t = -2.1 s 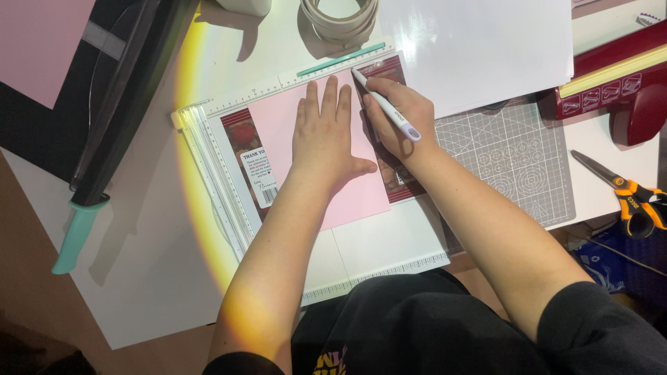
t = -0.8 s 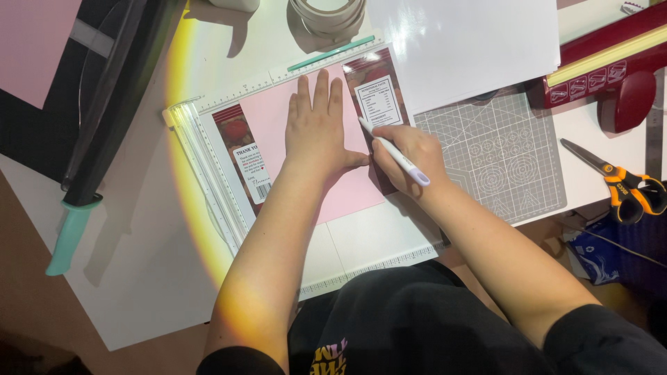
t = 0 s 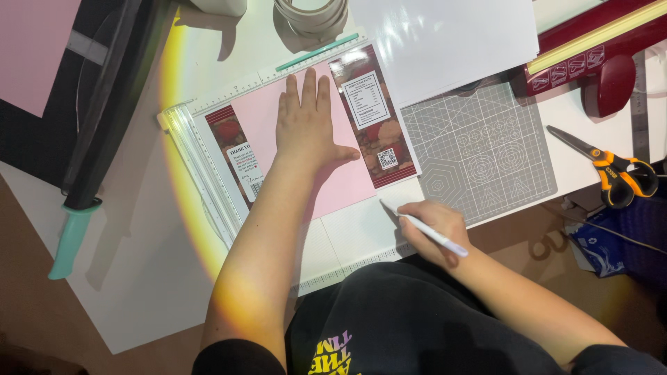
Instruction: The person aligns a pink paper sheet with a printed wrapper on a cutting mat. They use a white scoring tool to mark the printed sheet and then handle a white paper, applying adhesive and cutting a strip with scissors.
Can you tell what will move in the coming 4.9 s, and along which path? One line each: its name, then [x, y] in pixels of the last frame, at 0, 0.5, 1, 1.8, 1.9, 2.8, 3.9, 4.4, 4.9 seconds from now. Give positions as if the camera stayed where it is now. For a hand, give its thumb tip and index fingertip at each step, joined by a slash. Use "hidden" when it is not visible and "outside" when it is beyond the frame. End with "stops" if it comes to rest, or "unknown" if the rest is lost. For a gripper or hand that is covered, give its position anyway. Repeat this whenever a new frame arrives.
pink paper sheet: [302, 142] [302, 142] [302, 142] [302, 142] [302, 142] [304, 148] [324, 157] [324, 160] [328, 147]
dark red printed wrapper sheet: [236, 152] [236, 152] [236, 152] [236, 152] [236, 152] [237, 161] [266, 132] [267, 126] [316, 83]
white scoring tool: [426, 229] [369, 104] [356, 91] [451, 210] [467, 174] [408, 108] [447, 191] [422, 112] [428, 191]
right hand: [404, 221]/[398, 212] [352, 102]/[347, 86] [340, 87]/[335, 72] [419, 208]/[418, 206] [438, 180]/[437, 191] [382, 130]/[393, 119] [425, 210]/[428, 212] [422, 148]/[414, 129] [401, 223]/[412, 205]

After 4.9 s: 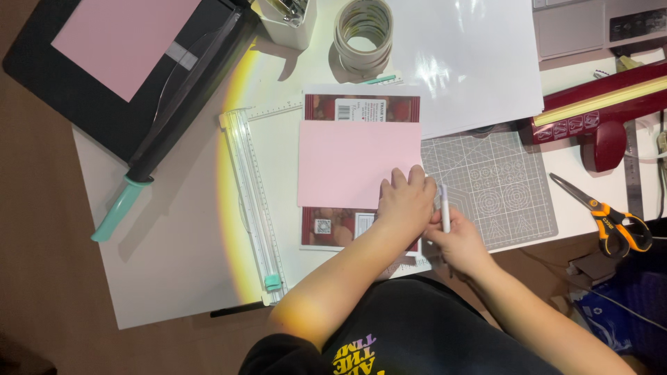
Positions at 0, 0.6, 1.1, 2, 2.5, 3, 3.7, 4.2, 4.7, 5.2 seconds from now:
pink paper sheet: [360, 165] [359, 166] [362, 167] [364, 173] [345, 157] stops
dark red printed wrapper sheet: [361, 108] [393, 123] [405, 134] [421, 164] [400, 144] stops
white scoring tool: [445, 211] [444, 107] [446, 124] [464, 175] [442, 151] [445, 154] [442, 153] [437, 162] [444, 161] [446, 160]
left hand: [428, 201]/[424, 183] [399, 226]/[413, 206] [390, 211]/[382, 188] [376, 215]/[366, 178] [342, 179]/[329, 150] [333, 164]/[305, 131] [329, 164]/[299, 131] [325, 165]/[294, 131] [329, 168]/[296, 132] [333, 166]/[297, 132]
right hand: [418, 237]/[429, 223] [431, 126]/[443, 108] [440, 148]/[440, 141] [448, 188]/[448, 188] [427, 166]/[428, 164] [430, 168]/[430, 166] [425, 167]/[426, 163] [419, 178]/[427, 173] [430, 171]/[435, 170] [435, 170]/[438, 171]

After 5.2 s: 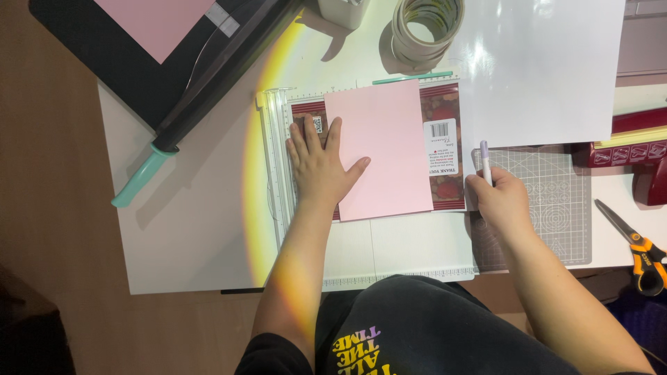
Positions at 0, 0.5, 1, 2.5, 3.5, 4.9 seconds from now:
dark red printed wrapper sheet: [443, 147] [443, 148] [439, 142] [441, 131] [438, 132] [441, 127]
white scoring tool: [487, 169] [482, 170] [472, 143] [410, 161] stops
left hand: [368, 161]/[336, 119] [366, 162]/[334, 120] [367, 163]/[334, 121] [359, 158]/[331, 124] [372, 204]/[337, 175] [353, 163]/[322, 134]
right hand: [473, 179]/[475, 179] [470, 180]/[472, 180] [456, 139]/[446, 141] [387, 174]/[395, 155] stops

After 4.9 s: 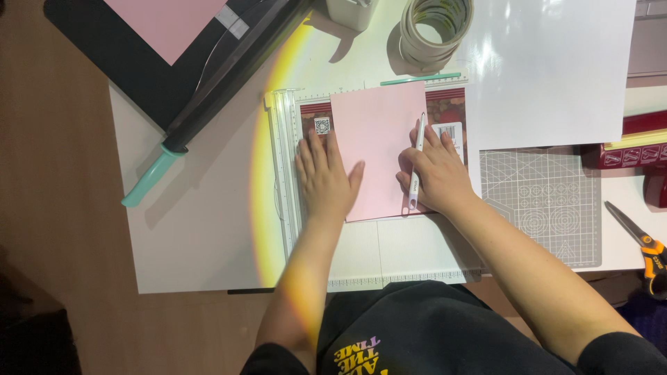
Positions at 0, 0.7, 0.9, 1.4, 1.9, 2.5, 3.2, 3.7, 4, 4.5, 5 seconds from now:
left hand: [361, 164]/[330, 134] [363, 141]/[326, 111] [363, 141]/[324, 112] [363, 153]/[325, 125] [375, 211]/[335, 183] [373, 206]/[331, 178] [359, 134]/[316, 109] [360, 135]/[318, 109] [365, 142]/[328, 113] stops

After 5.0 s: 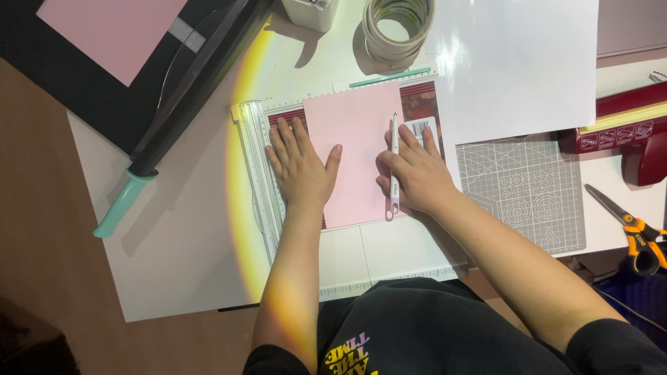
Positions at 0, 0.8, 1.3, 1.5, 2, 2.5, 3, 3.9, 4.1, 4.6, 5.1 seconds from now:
dark red printed wrapper sheet: [421, 126] [417, 129] [416, 133] [417, 134] [425, 131] [448, 117] [471, 105] [477, 105] stops
left hand: [340, 145]/[294, 121] [335, 157]/[288, 137] [357, 231]/[311, 207] [353, 227]/[312, 205] [346, 175]/[325, 145] [343, 176]/[326, 146] [337, 178]/[322, 149] [336, 176]/[321, 149] [348, 169]/[332, 137] [387, 122]/[391, 94] [388, 128]/[390, 99]

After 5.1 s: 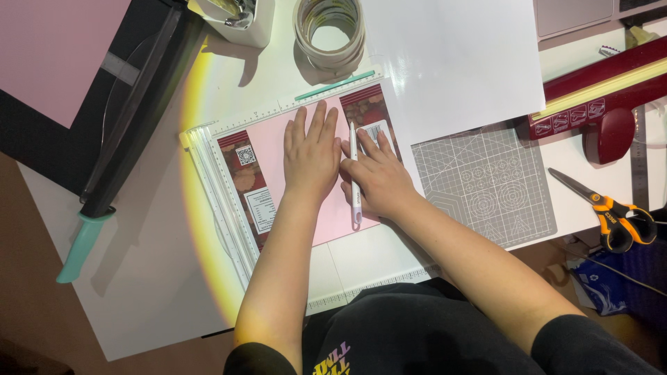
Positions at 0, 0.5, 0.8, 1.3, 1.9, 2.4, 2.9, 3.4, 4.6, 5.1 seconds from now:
white scoring tool: [354, 172] [355, 172] [355, 171] [354, 170] [354, 169] [412, 155] [415, 209] [411, 206] stops
left hand: [336, 140]/[334, 110] [336, 139]/[334, 110] [337, 139]/[335, 109] [336, 138]/[335, 110] [335, 139]/[334, 110] [341, 141]/[334, 109] [350, 147]/[335, 109] [374, 190]/[336, 112] [374, 188]/[336, 111] unknown
right hand: [340, 184]/[343, 165] [342, 182]/[344, 164] [341, 182]/[343, 164] [340, 180]/[342, 161] [339, 180]/[343, 162] [388, 149]/[390, 140] [384, 217]/[401, 200] [376, 224]/[403, 197] [378, 217]/[401, 197] [382, 214]/[401, 196]

